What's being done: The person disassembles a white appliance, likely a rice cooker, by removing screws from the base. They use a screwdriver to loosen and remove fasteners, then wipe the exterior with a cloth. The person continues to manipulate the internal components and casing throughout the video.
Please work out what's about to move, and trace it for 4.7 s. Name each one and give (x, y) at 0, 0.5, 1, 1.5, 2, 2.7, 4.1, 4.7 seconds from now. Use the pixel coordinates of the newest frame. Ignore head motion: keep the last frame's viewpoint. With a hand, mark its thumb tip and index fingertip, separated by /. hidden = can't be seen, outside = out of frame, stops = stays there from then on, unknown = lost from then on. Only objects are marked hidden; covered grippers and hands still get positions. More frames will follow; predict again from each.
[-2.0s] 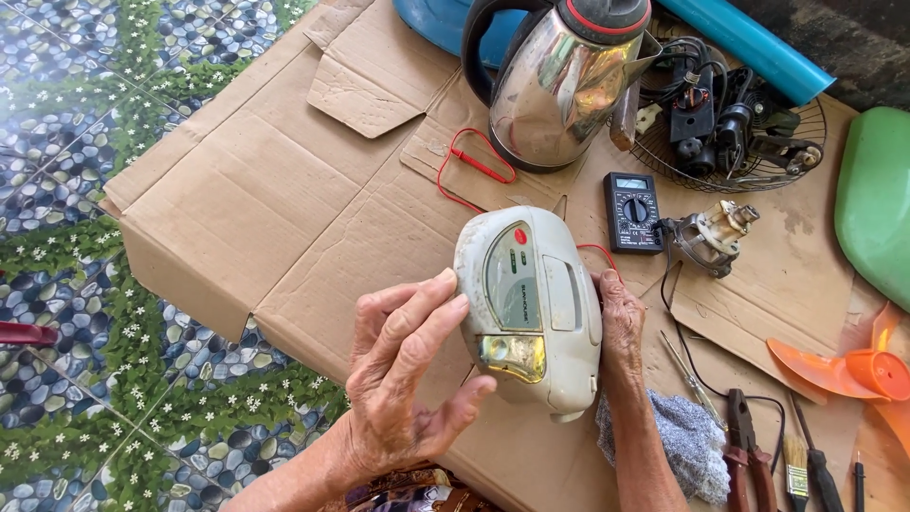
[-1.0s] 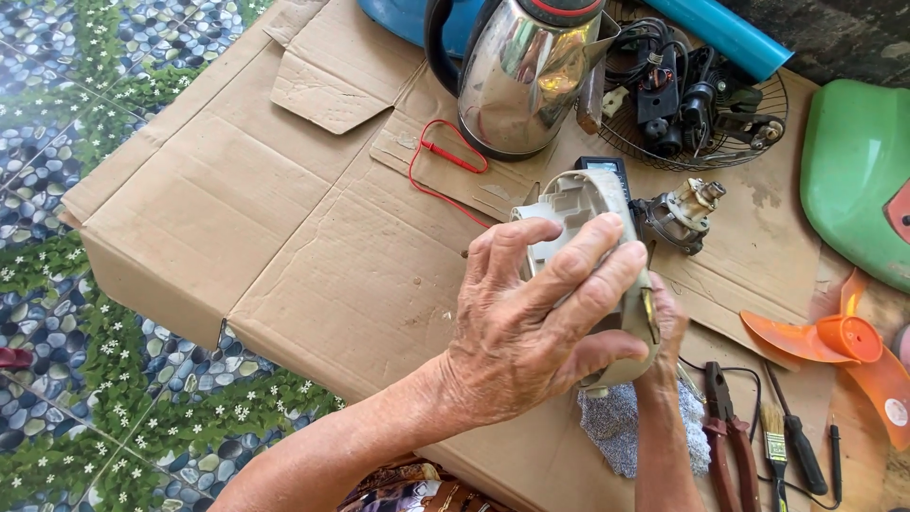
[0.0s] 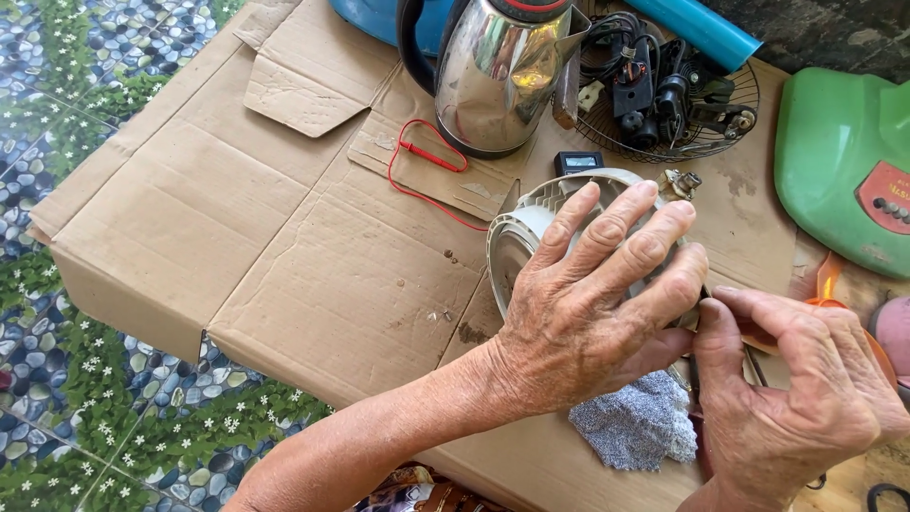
white appliance lid with round metal plate: (590, 263) (628, 280) (624, 273) (632, 272) (637, 273) (627, 270) (565, 311) (537, 307)
left hand: (693, 308)/(698, 257) (653, 270)/(657, 187) (488, 254)/(499, 234) (495, 249)/(510, 235) (503, 244)/(522, 225) (502, 242)/(524, 228) (441, 339)/(466, 310) (503, 421)/(508, 336)
right hand: (711, 298)/(730, 292) (761, 268)/(773, 272) (789, 258)/(793, 261) (795, 257)/(803, 262) (805, 258)/(808, 263) (793, 244)/(799, 246) (686, 208)/(688, 193) (493, 160)/(502, 170)

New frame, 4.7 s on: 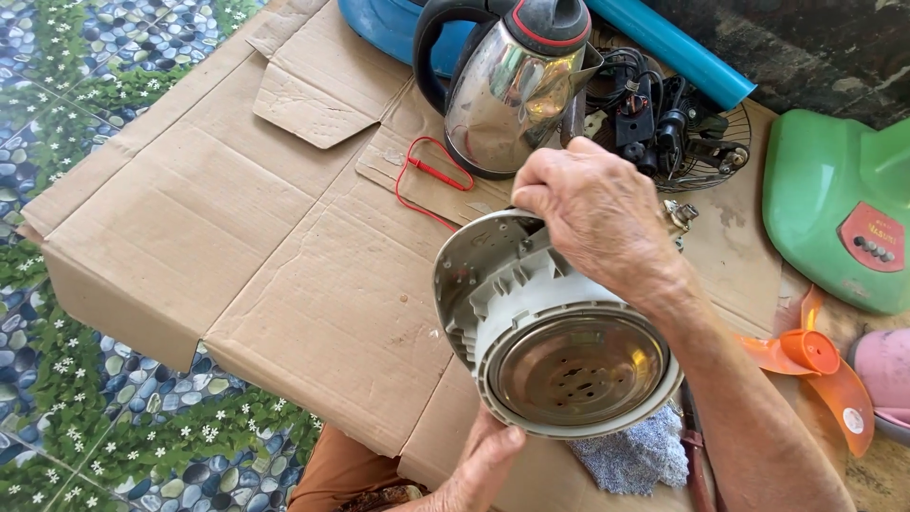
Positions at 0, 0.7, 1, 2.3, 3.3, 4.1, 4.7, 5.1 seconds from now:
white appliance lid with round metal plate: (555, 327) (526, 299) (515, 280) (516, 294) (465, 264) (442, 234) stops
left hand: (521, 440)/(517, 353) (577, 463)/(591, 372) (588, 445)/(592, 357) (544, 449)/(560, 415) (361, 291)/(352, 242) (333, 227)/(341, 195) stops
right hand: (520, 184)/(526, 193) (401, 241)/(410, 238) (388, 236)/(390, 236) (519, 279)/(516, 269) (394, 186)/(399, 182) (505, 309)/(510, 304) (455, 348)/(455, 339) (449, 330)/(465, 335)

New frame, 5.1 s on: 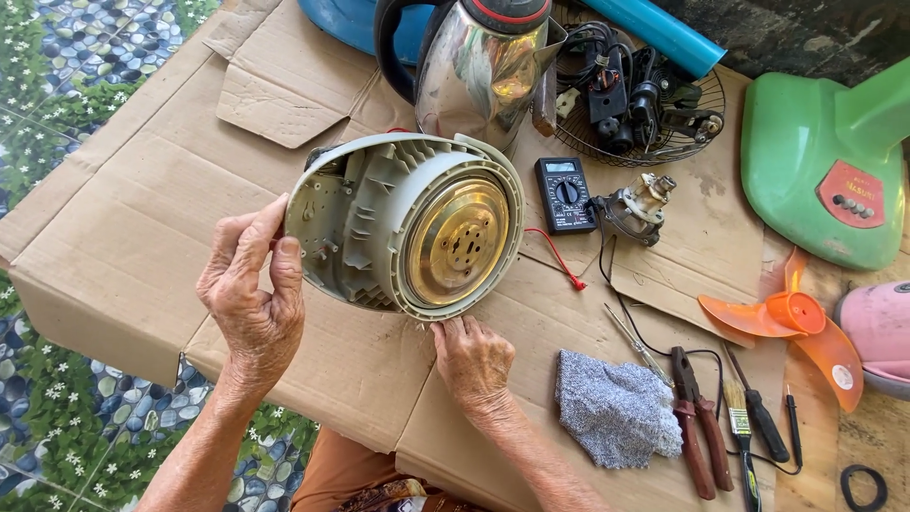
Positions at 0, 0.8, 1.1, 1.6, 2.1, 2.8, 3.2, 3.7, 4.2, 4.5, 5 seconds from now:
white appliance lid with round metal plate: (404, 226) (404, 221) (404, 223) (402, 224) (403, 223) (402, 227) (398, 225) (394, 224) (405, 224) (462, 228) (503, 240)
left hand: (290, 234)/(293, 200) (289, 232)/(289, 200) (290, 232)/(292, 200) (286, 235)/(288, 203) (287, 235)/(288, 203) (291, 236)/(289, 205) (289, 237)/(285, 203) (281, 240)/(277, 207) (289, 237)/(287, 203) (352, 237)/(353, 203) (407, 248)/(409, 213)
right hand: (435, 324)/(451, 328) (428, 322)/(444, 328) (438, 319)/(447, 327) (451, 324)/(455, 330) (450, 324)/(457, 326) (659, 278)/(660, 276) (658, 253)/(651, 243) (535, 193)/(510, 194) (525, 211)/(516, 209) (572, 223)/(561, 220) (608, 276)/(622, 248)

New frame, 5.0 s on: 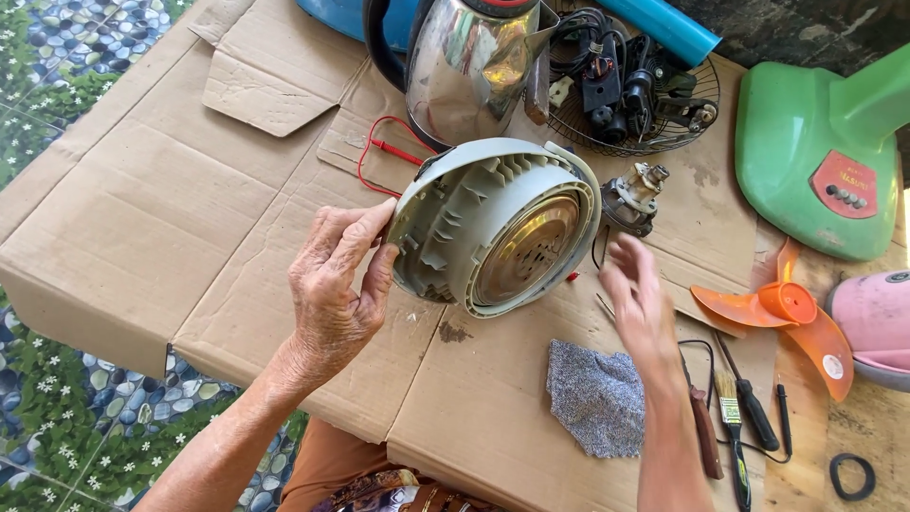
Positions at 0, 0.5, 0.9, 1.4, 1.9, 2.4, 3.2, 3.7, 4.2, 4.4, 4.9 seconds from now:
white appliance lid with round metal plate: (493, 228) (497, 222) (500, 224) (491, 227) (491, 227) (500, 228) (505, 233) (504, 233) (497, 238) (491, 238) (468, 233)
blue-grey cloth: (597, 398) (538, 364) (407, 305) (69, 387) (267, 287) (534, 339) (286, 435) (574, 343) (610, 357) stops
left hand: (396, 235)/(398, 200) (397, 241)/(400, 194) (404, 246)/(407, 200) (399, 244)/(411, 205) (401, 247)/(408, 205) (405, 254)/(413, 205) (408, 262)/(412, 216) (400, 268)/(400, 223) (385, 270)/(389, 235) (376, 278)/(377, 243) (371, 288)/(361, 254)
right hand: (602, 265)/(616, 237) (542, 389)/(560, 362) (402, 321)/(428, 297) (87, 397)/(83, 380) (302, 330)/(282, 298) (553, 364)/(562, 324) (321, 451)/(291, 422) (569, 371)/(589, 328) (633, 215)/(609, 200) (627, 224)/(597, 214) (587, 184)/(568, 196)

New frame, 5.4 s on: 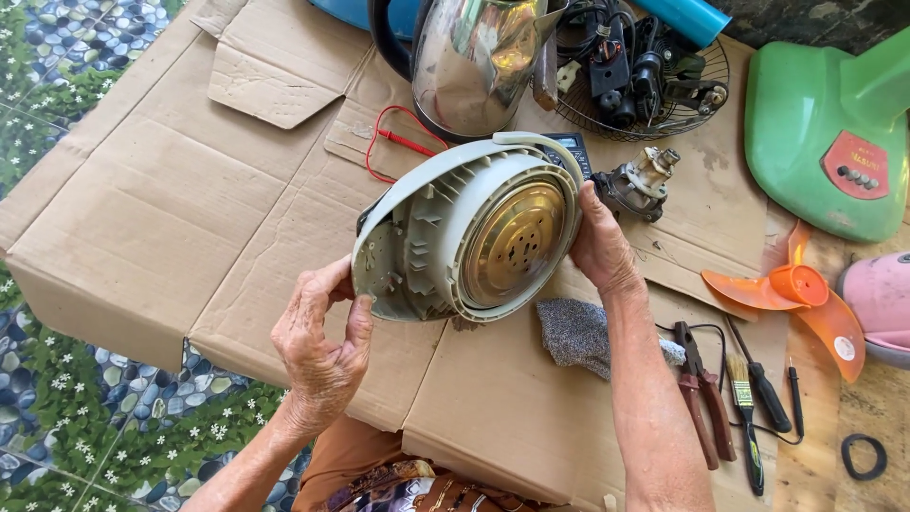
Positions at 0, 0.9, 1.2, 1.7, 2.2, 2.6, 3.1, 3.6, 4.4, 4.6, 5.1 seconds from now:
white appliance lid with round metal plate: (469, 230) (501, 281) (497, 282) stops
left hand: (365, 288)/(355, 256) (405, 361)/(399, 334) (399, 364)/(390, 338) (391, 351)/(359, 300) (369, 340)/(352, 303) (367, 341)/(361, 310) (365, 339)/(361, 313) (367, 340)/(364, 316) stops
right hand: (593, 175)/(557, 173) (577, 187)/(566, 199) (575, 186)/(568, 202) (622, 205)/(602, 207) (765, 335)/(760, 318) (662, 299)/(654, 279) (651, 289)/(642, 280) (651, 291)/(640, 277) (678, 259)/(682, 257) (680, 251)/(676, 241) (795, 328)/(795, 316)

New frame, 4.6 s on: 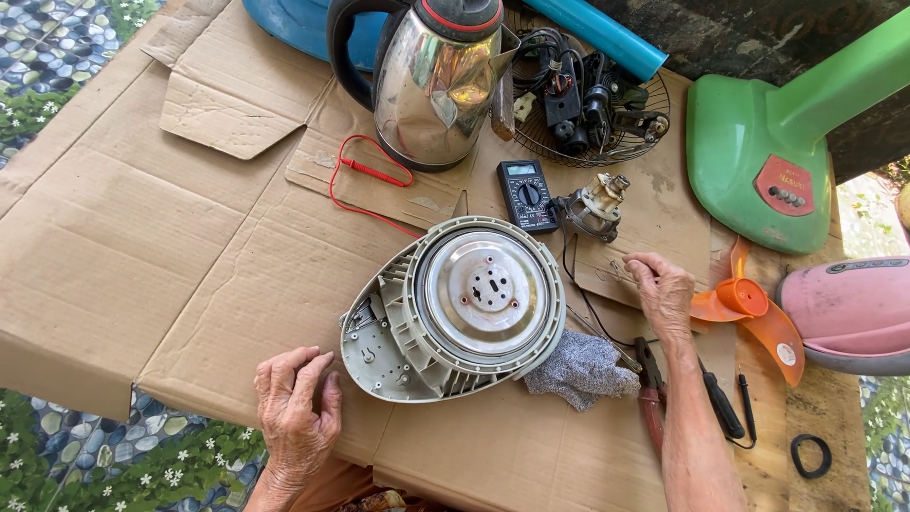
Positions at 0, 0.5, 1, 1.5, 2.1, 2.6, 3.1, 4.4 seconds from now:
slim clear-handled screwdriver: (591, 331) (591, 331) (591, 331) (591, 331) (591, 331) (591, 331) (591, 331) (460, 325)
left hand: (331, 375)/(331, 355) (329, 375)/(328, 355) (327, 380)/(327, 359) (327, 379)/(327, 360) (326, 378)/(327, 360) (328, 379)/(331, 361) (327, 375)/(330, 360) (426, 410)/(354, 317)
right hand: (632, 265)/(628, 256) (737, 333)/(737, 322) (688, 421)/(696, 413) (722, 439)/(728, 432) (712, 415)/(729, 406) (715, 407)/(736, 396) (619, 358)/(625, 343) (468, 339)/(478, 310)

